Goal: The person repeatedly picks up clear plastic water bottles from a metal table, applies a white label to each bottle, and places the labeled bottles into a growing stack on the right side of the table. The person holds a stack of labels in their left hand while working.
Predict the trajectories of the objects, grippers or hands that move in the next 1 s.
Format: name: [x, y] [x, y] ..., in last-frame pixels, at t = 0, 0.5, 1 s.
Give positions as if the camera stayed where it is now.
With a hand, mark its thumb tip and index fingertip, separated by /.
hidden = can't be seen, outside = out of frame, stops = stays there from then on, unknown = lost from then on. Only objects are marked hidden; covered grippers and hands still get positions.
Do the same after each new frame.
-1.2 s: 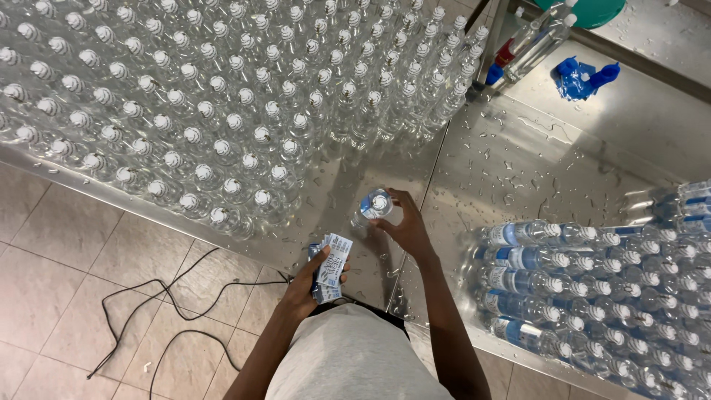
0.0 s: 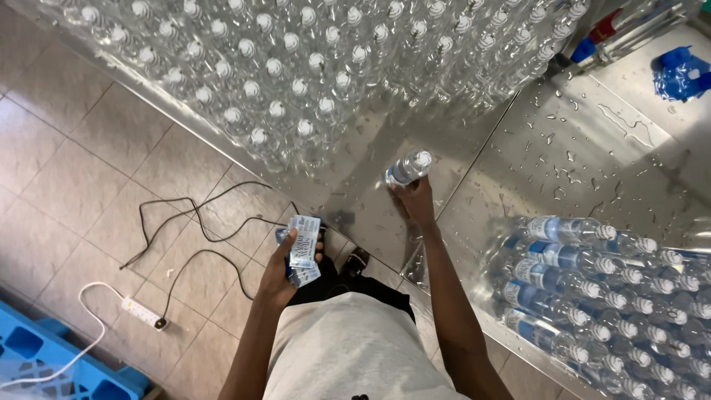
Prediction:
stack of white and blue labels: [302, 249] [282, 278] [283, 248]
left hand: [294, 228]/[318, 235] [266, 263]/[295, 260] [272, 230]/[296, 233]
right hand: [386, 183]/[413, 163] [385, 184]/[409, 166] [388, 185]/[432, 155]

